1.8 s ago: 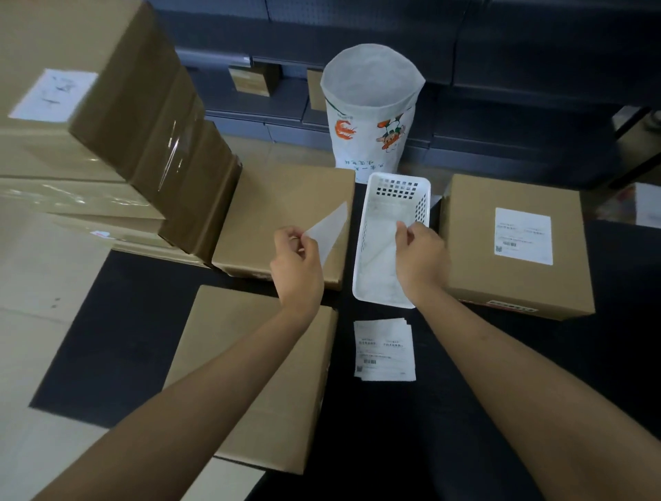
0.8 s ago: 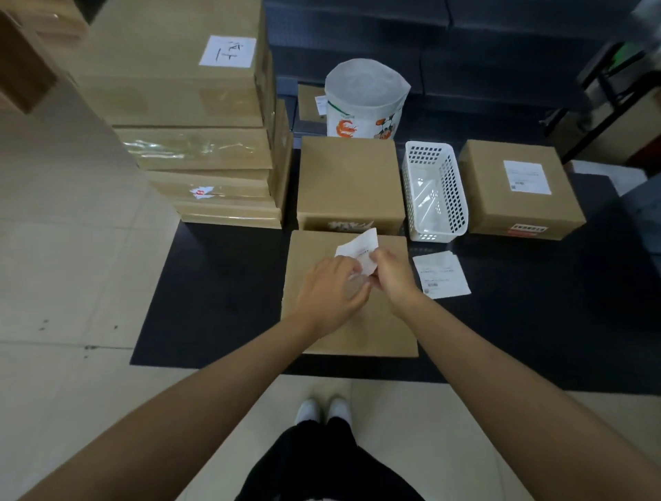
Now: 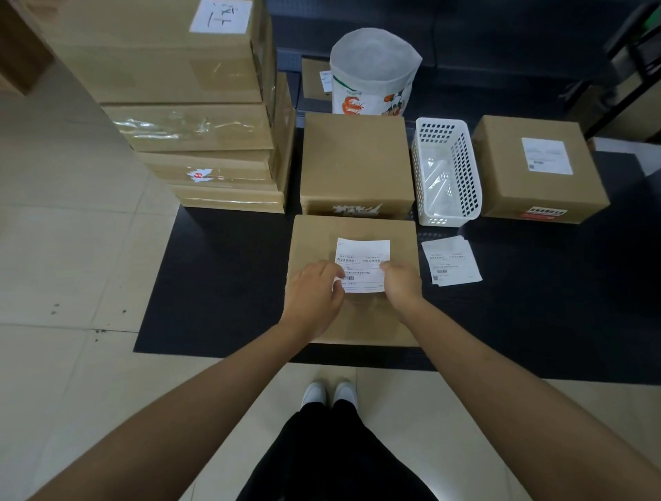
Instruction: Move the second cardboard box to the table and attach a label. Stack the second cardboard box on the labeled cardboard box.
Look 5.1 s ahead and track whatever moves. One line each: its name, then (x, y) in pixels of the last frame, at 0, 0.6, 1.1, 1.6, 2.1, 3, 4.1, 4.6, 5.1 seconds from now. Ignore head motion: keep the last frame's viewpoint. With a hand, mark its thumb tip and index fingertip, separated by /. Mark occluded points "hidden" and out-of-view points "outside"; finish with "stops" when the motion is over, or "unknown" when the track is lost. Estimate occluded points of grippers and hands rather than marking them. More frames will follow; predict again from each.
plain brown cardboard box: (354, 279) (354, 279) (354, 279) (354, 279) (354, 279) (358, 274) (358, 275) (346, 274) (403, 236)
white shipping label: (362, 265) (360, 270) (357, 268) (355, 270) (362, 265) (363, 267) (363, 267) (351, 262) (413, 221)
left hand: (337, 278)/(341, 273) (342, 286)/(348, 271) (355, 281)/(354, 251) (345, 277)/(336, 247) (354, 276)/(350, 245) (339, 280)/(319, 255) (304, 289)/(277, 280) (295, 298)/(275, 289) (342, 247)/(318, 230)
right hand: (385, 262)/(375, 273) (380, 269)/(394, 256) (360, 278)/(362, 249) (359, 278)/(377, 248) (355, 278)/(360, 248) (373, 285)/(395, 257) (412, 292)/(438, 294) (398, 291)/(415, 290) (468, 266)/(475, 271)

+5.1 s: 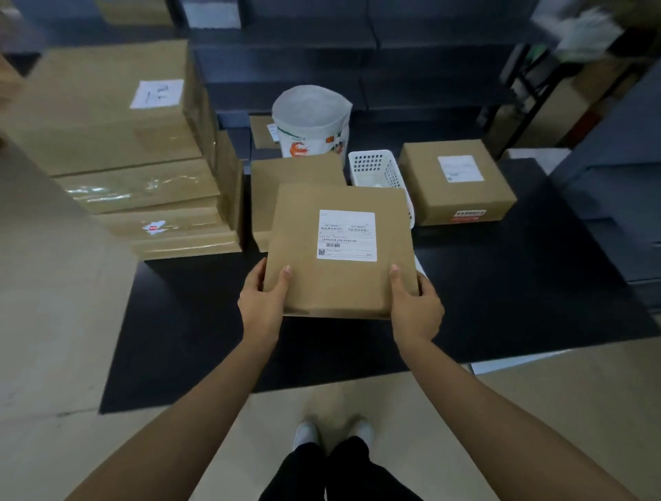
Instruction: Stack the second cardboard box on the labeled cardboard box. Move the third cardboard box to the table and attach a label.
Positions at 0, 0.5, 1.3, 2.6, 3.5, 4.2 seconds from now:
plain brown cardboard box: (342, 250) (486, 254) (575, 233) (474, 151) stops
white shipping label: (347, 236) (495, 240) (584, 217) (479, 138) stops
left hand: (288, 267)/(267, 257) (448, 269)/(415, 256) (553, 247)/(517, 241) (456, 153)/(432, 157) (447, 167)/(428, 166) (359, 224)/(353, 204)
right hand: (398, 265)/(408, 269) (560, 274)/(557, 278) (657, 241)/(643, 248) (525, 148)/(524, 158) (521, 151)/(520, 138) (414, 218)/(405, 200)

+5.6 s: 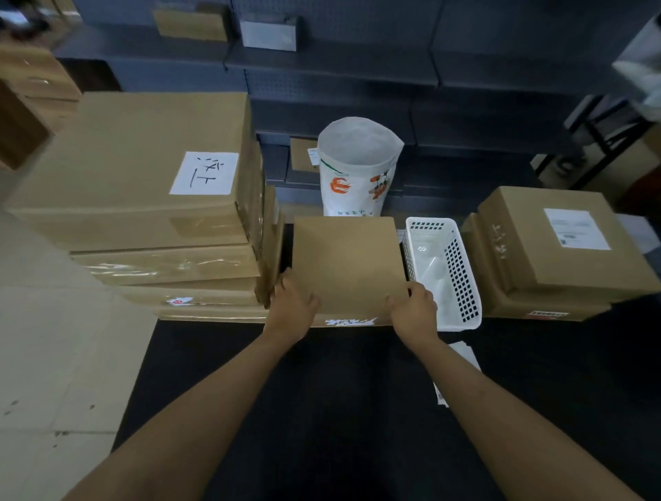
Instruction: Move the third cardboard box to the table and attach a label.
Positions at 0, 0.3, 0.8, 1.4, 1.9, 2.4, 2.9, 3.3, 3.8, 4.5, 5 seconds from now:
cardboard box with torn sticker: (346, 269) (347, 268) (348, 286) (340, 392) (341, 398) (336, 410) stops
white shipping label: (462, 362) (462, 362) (462, 362) (462, 362) (462, 362) (462, 362) (462, 362) (462, 362) (457, 371) (455, 369) (476, 355)
left hand: (315, 294)/(286, 269) (305, 285)/(287, 282) (302, 306)/(290, 303) (284, 432)/(274, 418) (286, 448)/(266, 424) (283, 448)/(263, 435) (388, 425)/(380, 387) (469, 393)/(456, 368) (467, 391)/(454, 370) (458, 378)/(448, 359) (492, 368)/(479, 347)
right hand: (387, 296)/(406, 285) (391, 290)/(404, 290) (395, 317)/(415, 311) (395, 441)/(415, 427) (394, 451)/(418, 431) (396, 457)/(415, 448) (470, 441)/(471, 416) (515, 407)/(504, 384) (486, 389)/(486, 373) (471, 381)/(469, 356) (492, 373)/(498, 346)

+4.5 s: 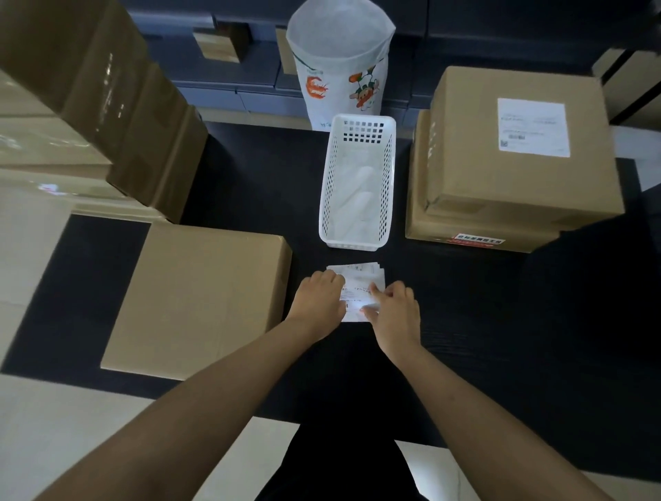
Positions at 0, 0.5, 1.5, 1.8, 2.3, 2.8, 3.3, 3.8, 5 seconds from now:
white shipping label: (356, 288) (360, 273) (153, 227) (136, 233) (134, 238) (136, 245) (156, 250) (154, 278) (165, 185)
translucent label backing sheet: hidden hidden hidden hidden hidden hidden hidden (95, 292) (264, 253)
left hand: (345, 296)/(343, 277) (356, 284)/(355, 263) (137, 233)/(151, 228) (125, 243)/(137, 233) (121, 250)/(134, 238) (125, 257)/(136, 242) (123, 253)/(142, 244) (137, 265)/(152, 267) (122, 173)/(134, 174)
right hand: (365, 302)/(374, 277) (360, 290)/(385, 265) (143, 239)/(146, 242) (130, 246)/(132, 249) (127, 250)/(130, 252) (132, 256)/(123, 261) (140, 244)/(128, 253) (154, 258)/(147, 268) (304, 248)/(307, 237)

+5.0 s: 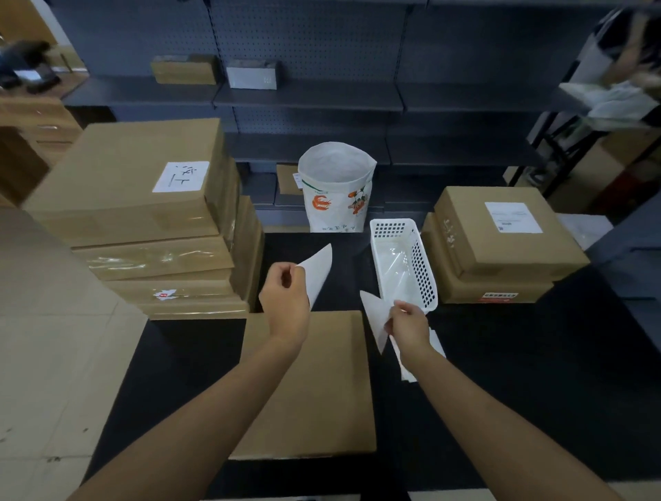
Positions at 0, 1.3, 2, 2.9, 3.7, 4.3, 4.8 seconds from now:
white shipping label: (315, 273) (360, 258) (289, 312) (300, 353) (299, 360) stops
translucent label backing sheet: (376, 317) (427, 253) hidden hidden hidden hidden hidden
left hand: (296, 266)/(302, 267) (376, 267)/(383, 269) (266, 312)/(269, 325) (281, 349)/(275, 358) (292, 358)/(284, 338) (293, 368)/(294, 340) (295, 392)/(297, 355)
right hand: (395, 313)/(393, 304) (374, 247)/(369, 263) (312, 309)/(311, 317) (316, 346)/(325, 354) (301, 359)/(314, 335) (299, 364)/(311, 336) (299, 381)/(309, 351)

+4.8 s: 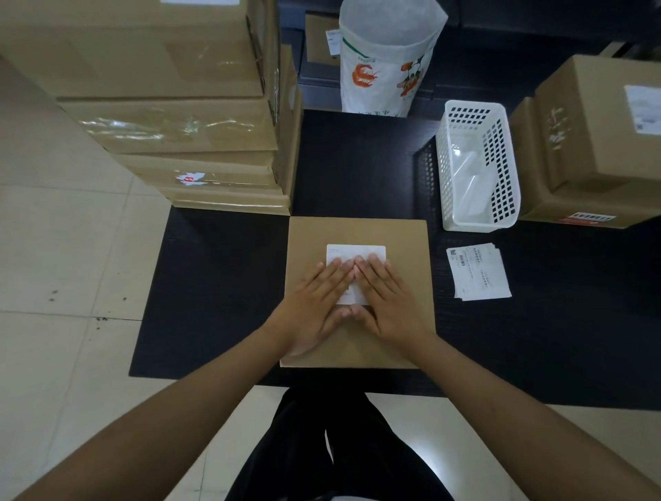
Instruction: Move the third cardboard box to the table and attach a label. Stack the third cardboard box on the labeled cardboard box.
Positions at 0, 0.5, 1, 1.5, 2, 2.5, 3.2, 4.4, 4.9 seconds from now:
cardboard box with torn sticker: (357, 291) (357, 291) (357, 291) (357, 291) (351, 293) (361, 304) (572, 339) outside outside
white shipping label: (355, 274) (355, 277) (355, 277) (355, 277) (350, 278) (359, 285) (594, 313) outside outside
left hand: (350, 304)/(351, 264) (336, 294)/(320, 258) (328, 314)/(307, 279) (296, 317)/(258, 302) (299, 321)/(278, 310) (301, 329)/(279, 318) (532, 362)/(474, 337) outside outside
right hand: (353, 293)/(362, 260) (368, 292)/(389, 259) (379, 310)/(390, 277) (423, 307)/(447, 299) (405, 321)/(424, 317) (423, 331)/(439, 326) outside outside outside

